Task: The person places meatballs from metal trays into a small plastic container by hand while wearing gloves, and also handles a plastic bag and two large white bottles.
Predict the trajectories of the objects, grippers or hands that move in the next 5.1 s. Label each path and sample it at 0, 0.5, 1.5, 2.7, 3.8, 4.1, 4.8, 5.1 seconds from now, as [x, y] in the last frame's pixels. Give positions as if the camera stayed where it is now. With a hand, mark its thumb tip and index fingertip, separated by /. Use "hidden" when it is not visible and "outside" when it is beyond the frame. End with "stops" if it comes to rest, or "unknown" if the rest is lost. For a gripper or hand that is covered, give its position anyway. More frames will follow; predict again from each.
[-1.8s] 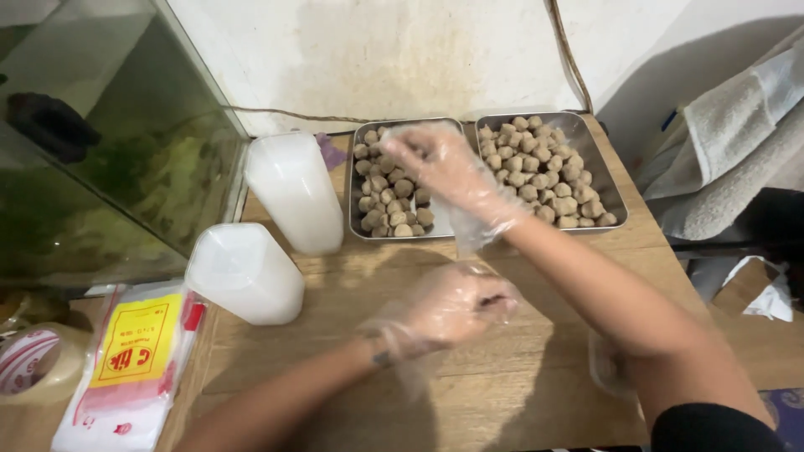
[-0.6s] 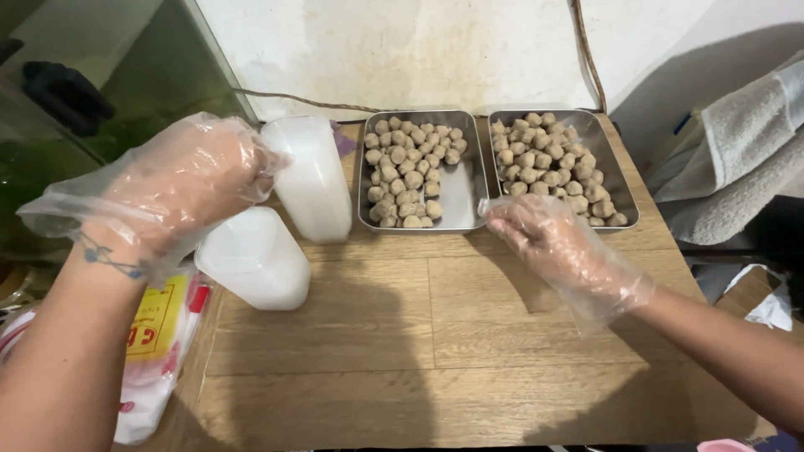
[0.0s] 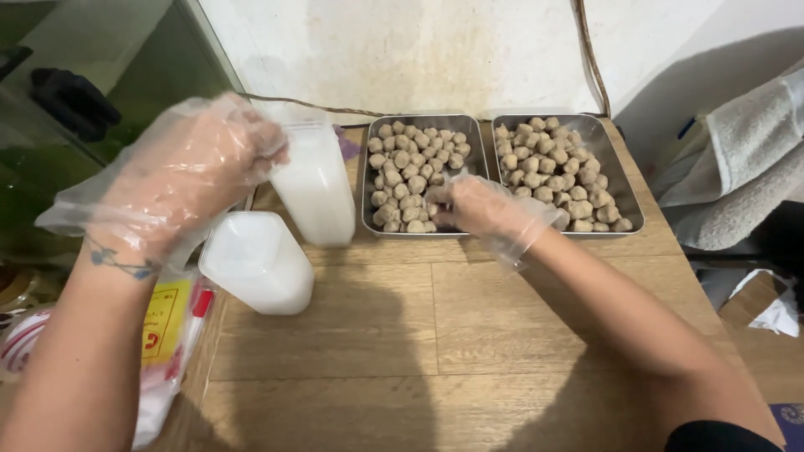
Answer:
small clear plastic container: [291, 128] [470, 268] [469, 277] stops
meatball: hidden hidden hidden [442, 211] [450, 178] [462, 271] [458, 285] [458, 285]
left hand: [256, 157]/[256, 169] [455, 292]/[453, 292] [470, 311]/[468, 287] [464, 303]/[449, 298] [471, 324]/[452, 290] [470, 312]/[448, 296] [466, 306]/[446, 285] [468, 309]/[447, 279]
right hand: [436, 216]/[426, 205] [503, 169]/[488, 159] [428, 209]/[430, 202] [467, 290]/[459, 285] [441, 192]/[441, 176] [459, 296]/[446, 279] [430, 192]/[444, 185] [436, 202]/[439, 192]

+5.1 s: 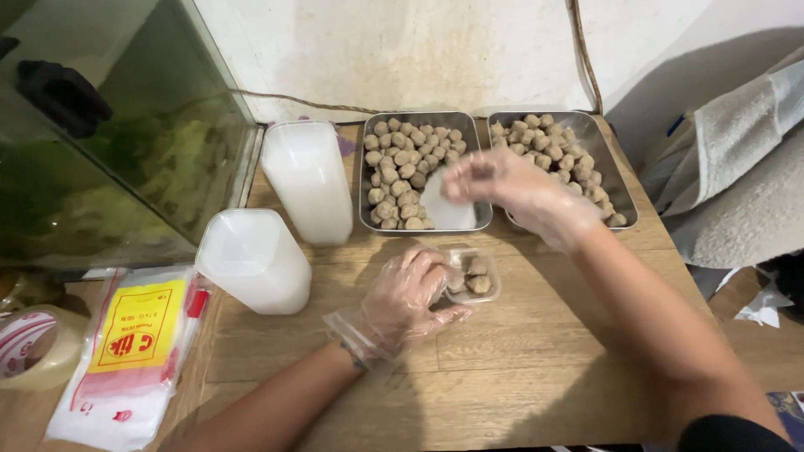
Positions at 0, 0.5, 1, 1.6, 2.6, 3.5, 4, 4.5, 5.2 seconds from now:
small clear plastic container: [471, 276] [467, 274] [471, 275] [471, 275] [478, 269] [525, 304] [638, 375] [638, 375] hidden
small clear plastic container: hidden hidden hidden hidden hidden hidden hidden [308, 144] [294, 118]
clear plastic lid: hidden hidden hidden [237, 242] [481, 261] [527, 297] [638, 371] [638, 371] hidden
meatball: [452, 188] [455, 230] [458, 273] [458, 273] hidden hidden hidden hidden hidden
left hand: [470, 309]/[447, 280] [469, 310]/[448, 281] [372, 299]/[370, 238] [243, 285]/[258, 216] [486, 313]/[457, 221] [499, 309]/[498, 271] [454, 240]/[442, 238] [293, 176]/[291, 189] [248, 116]/[253, 157]
right hand: [438, 203]/[440, 193] [486, 265]/[482, 256] [582, 173]/[582, 167] [570, 177]/[573, 169] [482, 314]/[473, 238] [480, 223]/[475, 202] [416, 176]/[411, 163] [479, 227]/[468, 216] [500, 215]/[477, 211]

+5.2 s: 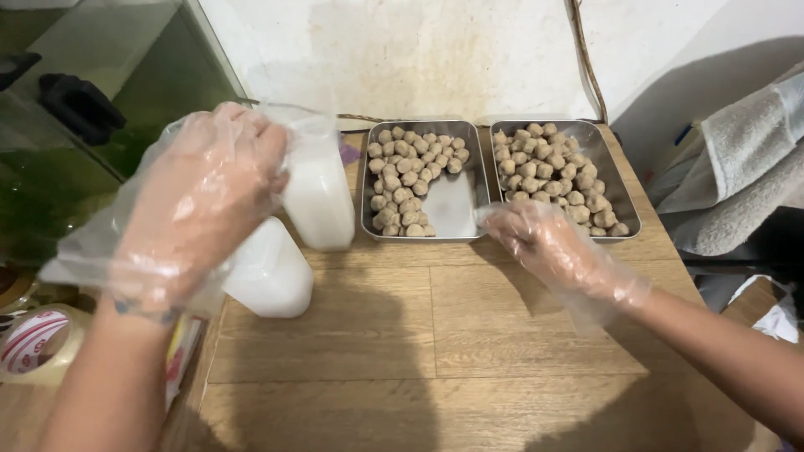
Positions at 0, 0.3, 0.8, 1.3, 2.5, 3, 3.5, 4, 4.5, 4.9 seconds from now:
small clear plastic container: [297, 128] [470, 267] [463, 278] stops
meatball: hidden hidden hidden [451, 155] [472, 274] stops
meatball: hidden hidden hidden hidden hidden [445, 153] [462, 221] [480, 292] stops
left hand: [253, 126]/[256, 165] [448, 299]/[456, 290] [467, 313]/[453, 311] [465, 320]/[461, 312] [459, 312]/[454, 291] [461, 318]/[450, 296] [460, 314]/[445, 304] [458, 305]/[441, 287] [458, 307]/[438, 294] [456, 297]/[438, 289]
right hand: [501, 223]/[478, 219] [470, 181]/[463, 194] [448, 176]/[440, 165] [452, 159]/[446, 156] [437, 197]/[447, 188] [438, 162]/[439, 158] [447, 277]/[446, 265] [480, 229]/[463, 215] [474, 311]/[459, 298] [475, 180]/[472, 177]

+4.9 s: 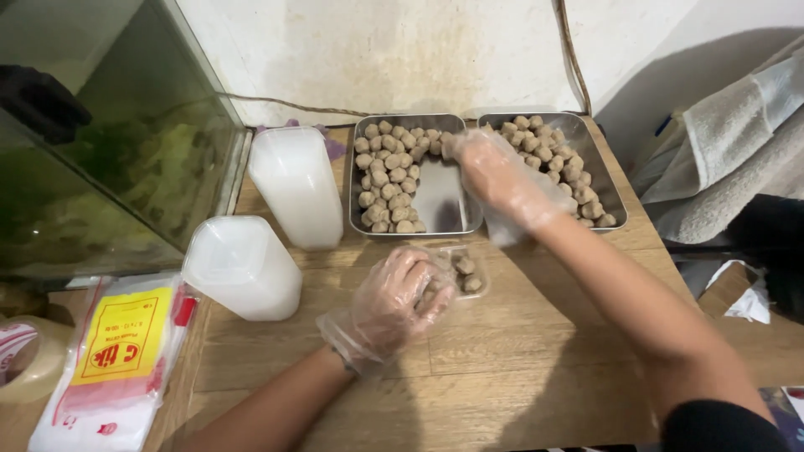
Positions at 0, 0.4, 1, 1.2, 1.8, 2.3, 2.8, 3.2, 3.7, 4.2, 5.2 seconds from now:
small clear plastic container: [460, 272] [462, 274] [460, 275] [468, 277] [468, 277] [468, 277] [468, 277] [465, 276] [524, 306] [594, 359] hidden
clear plastic lid: hidden hidden hidden hidden [242, 252] [238, 245] [449, 271] [466, 270] [526, 301] [594, 356] hidden
left hand: [452, 293]/[433, 285] [446, 285]/[432, 281] [443, 285]/[433, 281] [435, 282]/[423, 270] [226, 327]/[249, 208] [221, 296]/[252, 202] [467, 329]/[460, 241] [434, 263]/[427, 254] [501, 313]/[498, 276] [476, 319]/[481, 317] [244, 176]/[255, 170]
right hand: [466, 174]/[463, 170] [444, 158]/[444, 159] [453, 270]/[447, 259] [494, 233]/[488, 226] [484, 248]/[467, 247] [531, 208]/[524, 196] [451, 334]/[449, 241] [476, 310]/[453, 259] [460, 214]/[451, 188] [355, 161]/[352, 172] [470, 236]/[458, 225]

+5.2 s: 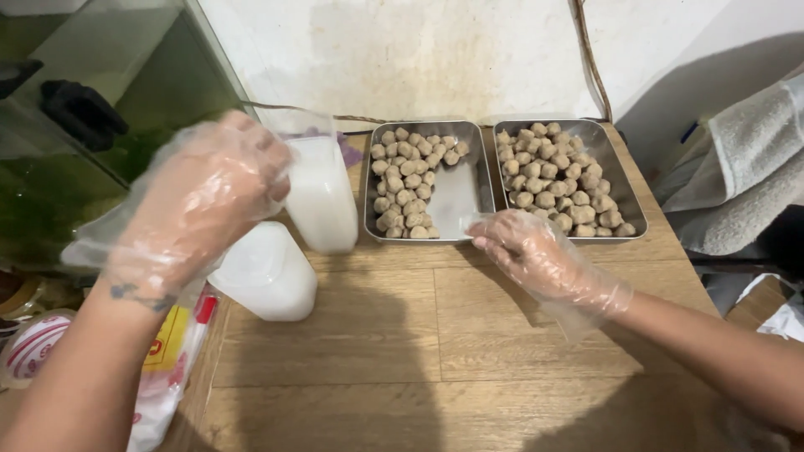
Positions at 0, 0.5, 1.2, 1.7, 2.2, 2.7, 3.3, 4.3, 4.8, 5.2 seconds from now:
small clear plastic container: [299, 136] [467, 287] [464, 279] stops
meatball: hidden hidden [461, 236] [467, 257] [473, 278] stops
meatball: hidden hidden hidden hidden hidden [441, 181] hidden [455, 294] stops
meatball: hidden hidden hidden hidden hidden hidden [447, 176] [463, 178] [456, 234] [451, 273]
left hand: [262, 178]/[272, 173] [458, 309]/[459, 310] [456, 307]/[447, 301] [457, 312]/[455, 295] [452, 163]/[445, 167] [474, 190]/[464, 187] [456, 265]/[444, 270] [486, 197]/[482, 194] [468, 284]/[456, 272] [460, 253]/[447, 240]
right hand: [481, 240]/[469, 229] [430, 202]/[425, 190] [458, 257]/[460, 249] [467, 279]/[466, 274] [505, 230]/[501, 228] [480, 241]/[481, 228] [471, 255]/[472, 236] [476, 256]/[476, 236] [475, 256]/[474, 237] [469, 256]/[469, 235]

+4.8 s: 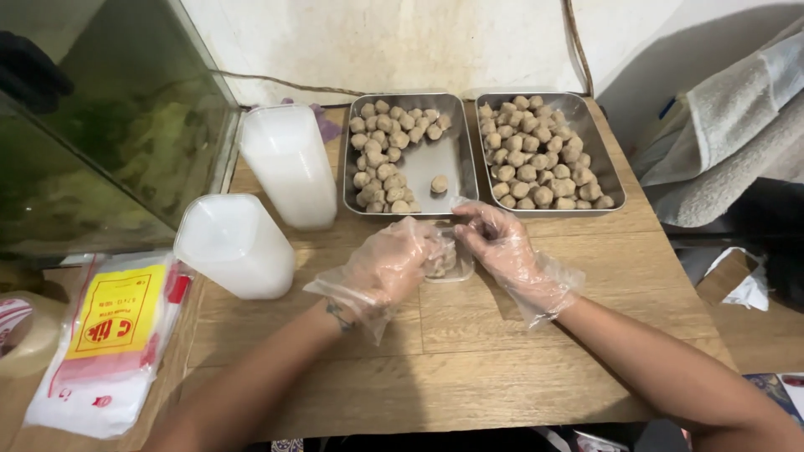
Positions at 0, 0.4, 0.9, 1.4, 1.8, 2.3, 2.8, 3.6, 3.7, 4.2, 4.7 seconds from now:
clear plastic lid: hidden hidden hidden hidden hidden [222, 228] [239, 228] [235, 201] [269, 185] [448, 237] [439, 248]
shorter white stack of plastic lids: [235, 246] [235, 246] [235, 246] [235, 246] [235, 246] [235, 246] [258, 249] [270, 252] stops
meatball: [436, 208] [431, 249] [431, 249] [431, 249] [431, 249] [431, 249] [431, 249] [431, 249] [431, 249] hidden hidden
meatball: [438, 185] [441, 181] [445, 176] [449, 266] [452, 268] [452, 268] [452, 268] [452, 268] [452, 268] hidden hidden
left hand: [447, 259]/[436, 248] [441, 230]/[427, 217] [463, 183]/[462, 177] [456, 266]/[456, 269] [419, 230]/[423, 230] [273, 206]/[277, 105] [238, 284]/[275, 185] [261, 266]/[278, 163] [311, 261]/[320, 135] [453, 285]/[442, 202] [422, 248]/[414, 236]
right hand: [455, 232]/[454, 212] [448, 231]/[449, 209] [446, 232]/[447, 208] [452, 233]/[452, 211] [453, 235]/[452, 212] [464, 234]/[459, 213] [465, 234]/[459, 215] [465, 227]/[463, 210] [470, 223]/[469, 208] [446, 285]/[443, 207] [449, 284]/[437, 238]

